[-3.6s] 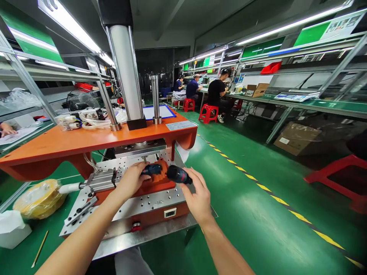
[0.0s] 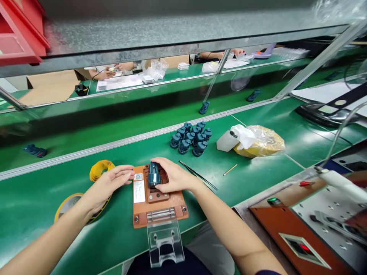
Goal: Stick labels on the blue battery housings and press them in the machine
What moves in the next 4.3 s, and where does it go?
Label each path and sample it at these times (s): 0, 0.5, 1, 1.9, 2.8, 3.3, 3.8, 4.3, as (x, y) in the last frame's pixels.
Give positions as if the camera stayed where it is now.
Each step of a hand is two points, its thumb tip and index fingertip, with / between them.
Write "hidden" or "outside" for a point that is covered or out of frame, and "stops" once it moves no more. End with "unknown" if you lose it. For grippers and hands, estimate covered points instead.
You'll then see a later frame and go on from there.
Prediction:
yellow roll of labels: (70, 209) (70, 209) (70, 209) (70, 209) (86, 211) (66, 220) (50, 233) (66, 221)
black tweezers: (198, 176) (198, 176) (198, 176) (192, 172) (194, 173) (183, 155) (134, 155) (158, 149)
clear hinged jig lid: (165, 242) (166, 246) (166, 250) (159, 196) stops
left hand: (133, 174)/(134, 168) (146, 269)/(154, 253) (131, 253)/(150, 243) (70, 228)/(70, 213) (120, 153)/(118, 153) (106, 165)/(103, 164) (102, 178)/(102, 178) (114, 161)/(106, 168)
right hand: (157, 188)/(149, 161) (158, 193)/(151, 168) (157, 170)/(153, 167) (197, 178)/(198, 174) (200, 177)/(200, 175) (172, 160)/(170, 158) (119, 163)/(125, 159) (143, 157)/(149, 155)

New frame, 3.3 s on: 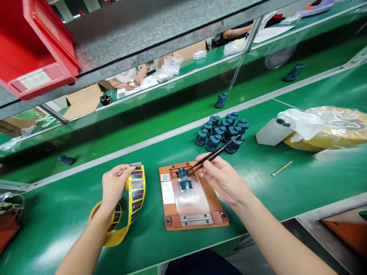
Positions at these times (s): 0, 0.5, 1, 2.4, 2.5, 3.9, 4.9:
yellow roll of labels: (107, 218) (97, 230) (106, 219) stops
black tweezers: (214, 154) (157, 158) (185, 149) (204, 159) (204, 159) (210, 153) (244, 180)
clear hinged jig lid: (191, 199) (191, 199) (191, 199) (191, 199) (191, 199) (191, 199) (206, 253)
left hand: (134, 167)/(130, 166) (131, 180)/(131, 180) (140, 163)/(133, 169) (188, 226)/(190, 209) (188, 226)/(190, 209) (198, 225)/(194, 193) (183, 261)/(201, 253)
right hand: (204, 160)/(199, 158) (147, 165)/(152, 161) (170, 158)/(175, 156) (194, 168)/(197, 167) (194, 168)/(197, 167) (202, 158)/(204, 157) (198, 193)/(186, 189)

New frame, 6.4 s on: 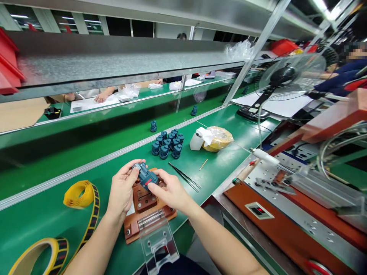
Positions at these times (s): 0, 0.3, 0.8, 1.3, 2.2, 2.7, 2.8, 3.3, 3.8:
blue battery housing: (146, 176) (145, 180) (139, 188) (135, 188) (149, 176) (150, 175) (150, 175) (149, 179) (155, 178)
left hand: (139, 167)/(140, 161) (138, 170)/(141, 162) (139, 167)/(140, 171) (137, 170)/(134, 178) (152, 178)/(143, 161) (155, 180)/(146, 162) (156, 181)/(146, 162) (138, 167)/(144, 161) (156, 177)/(157, 170)
right hand: (148, 184)/(148, 177) (146, 180)/(149, 183) (145, 177)/(137, 192) unknown

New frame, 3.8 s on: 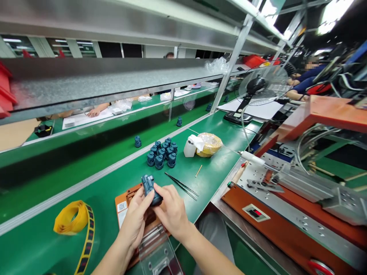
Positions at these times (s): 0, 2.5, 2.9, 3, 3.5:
blue battery housing: (151, 190) hidden (342, 243) (343, 246) (347, 248)

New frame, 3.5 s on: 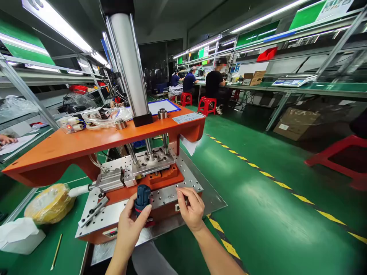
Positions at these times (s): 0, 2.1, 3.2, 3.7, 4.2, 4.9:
blue battery housing: (143, 201) (159, 168) hidden hidden hidden hidden
left hand: (150, 204)/(145, 195) (83, 198)/(87, 198) unknown
right hand: (181, 192)/(176, 191) (212, 186)/(212, 186) unknown

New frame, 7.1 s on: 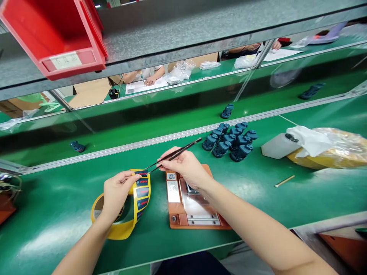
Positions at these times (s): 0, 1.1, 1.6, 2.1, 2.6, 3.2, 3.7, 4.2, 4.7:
black tweezers: (173, 155) (216, 156) (213, 160) (214, 161) (214, 162) (255, 163) (245, 189) stops
clear hinged jig lid: (198, 202) (198, 202) (198, 202) (198, 202) (198, 202) (200, 198) (209, 251) (214, 251) (214, 251)
left hand: (139, 175)/(135, 174) (149, 161)/(139, 154) (197, 228)/(203, 209) (195, 226)/(202, 209) (205, 225)/(204, 198) (204, 213)/(193, 175) (188, 267)/(212, 270) (197, 253)/(212, 247) (197, 252)/(215, 249)
right hand: (160, 163)/(162, 158) (207, 166)/(207, 166) (204, 169)/(205, 170) (204, 170)/(205, 170) (204, 171)/(206, 171) (235, 169)/(236, 166) (227, 195)/(215, 181) (203, 191)/(192, 186) (196, 181)/(186, 175)

